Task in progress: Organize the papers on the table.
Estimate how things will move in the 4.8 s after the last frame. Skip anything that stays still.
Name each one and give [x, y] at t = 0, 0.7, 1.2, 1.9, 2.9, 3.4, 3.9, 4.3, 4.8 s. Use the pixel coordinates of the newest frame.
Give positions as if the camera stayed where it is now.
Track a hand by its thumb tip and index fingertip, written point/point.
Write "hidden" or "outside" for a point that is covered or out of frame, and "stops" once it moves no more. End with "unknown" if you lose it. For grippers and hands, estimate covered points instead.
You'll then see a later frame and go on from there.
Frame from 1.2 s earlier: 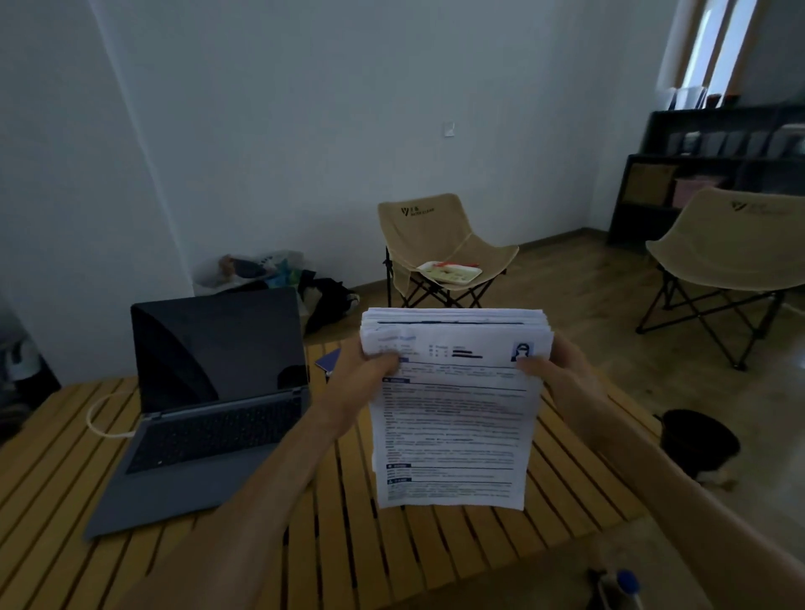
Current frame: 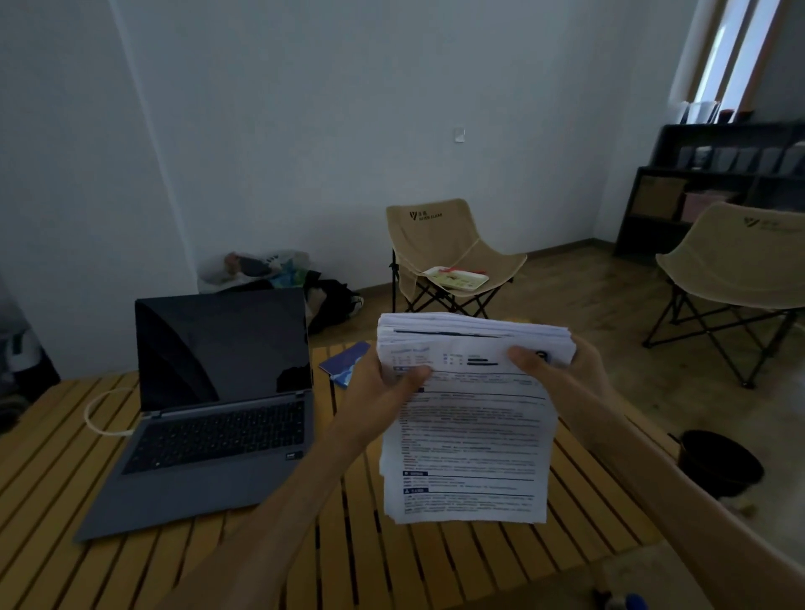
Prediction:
thick stack of printed papers: [469, 421] [463, 402] [466, 409] [474, 430] [472, 442] [469, 442] [468, 434] [468, 440] [476, 440]
blank white sheet of paper: hidden hidden hidden hidden hidden [504, 361] [452, 275] [478, 369] hidden
left hand: [425, 365]/[412, 345] [421, 356]/[416, 339] [425, 359]/[415, 336] [425, 398]/[418, 376] [460, 374]/[454, 374] [456, 323]/[453, 330] [428, 216]/[427, 222] [458, 353]/[457, 360] [473, 419]/[473, 383]
right hand: [511, 352]/[519, 339] [489, 424]/[493, 402] [507, 413]/[534, 370] [556, 429]/[550, 420] [537, 469]/[536, 450] [536, 467]/[534, 450] [543, 469]/[544, 462] [542, 471]/[544, 463] [537, 469]/[541, 440]

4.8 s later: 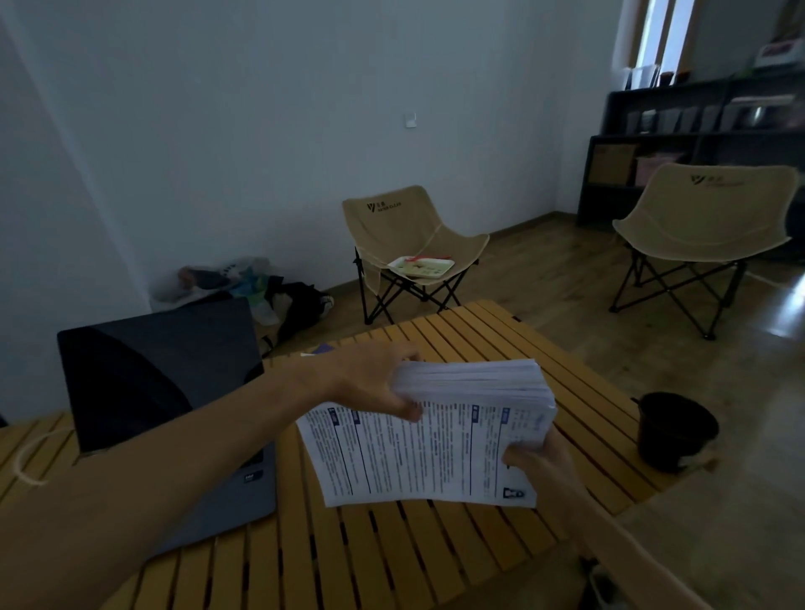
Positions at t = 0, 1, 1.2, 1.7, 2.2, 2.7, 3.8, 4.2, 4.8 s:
thick stack of printed papers: [428, 438] [430, 437] [431, 400] [421, 361] [470, 331] [475, 339] [481, 346] stops
blue and purple brochures: [320, 351] [320, 351] [320, 351] [320, 351] [320, 351] [320, 351] [352, 361] [453, 313] [462, 336]
left hand: [423, 416]/[423, 377] [430, 407]/[432, 385] [409, 372]/[412, 350] [373, 363]/[375, 340] [447, 339]/[449, 333] [450, 357]/[444, 334] [339, 391]/[338, 376] [441, 336]/[438, 319] [436, 353]/[437, 346]
right hand: [499, 456]/[501, 426] [501, 489]/[497, 454] [529, 415]/[534, 394] [496, 429]/[496, 405] [520, 352]/[521, 351] [526, 354]/[533, 350] [387, 379]/[388, 362] [482, 329]/[490, 319] [511, 345]/[514, 335]

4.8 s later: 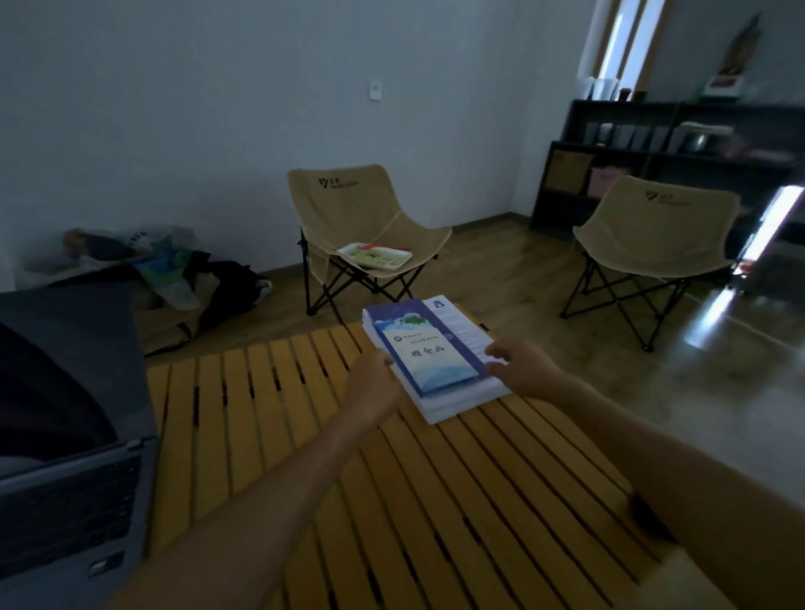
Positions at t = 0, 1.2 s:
small black cup: [649, 516] outside
left hand: [394, 375]/[396, 364] outside
right hand: [485, 366]/[488, 352] outside

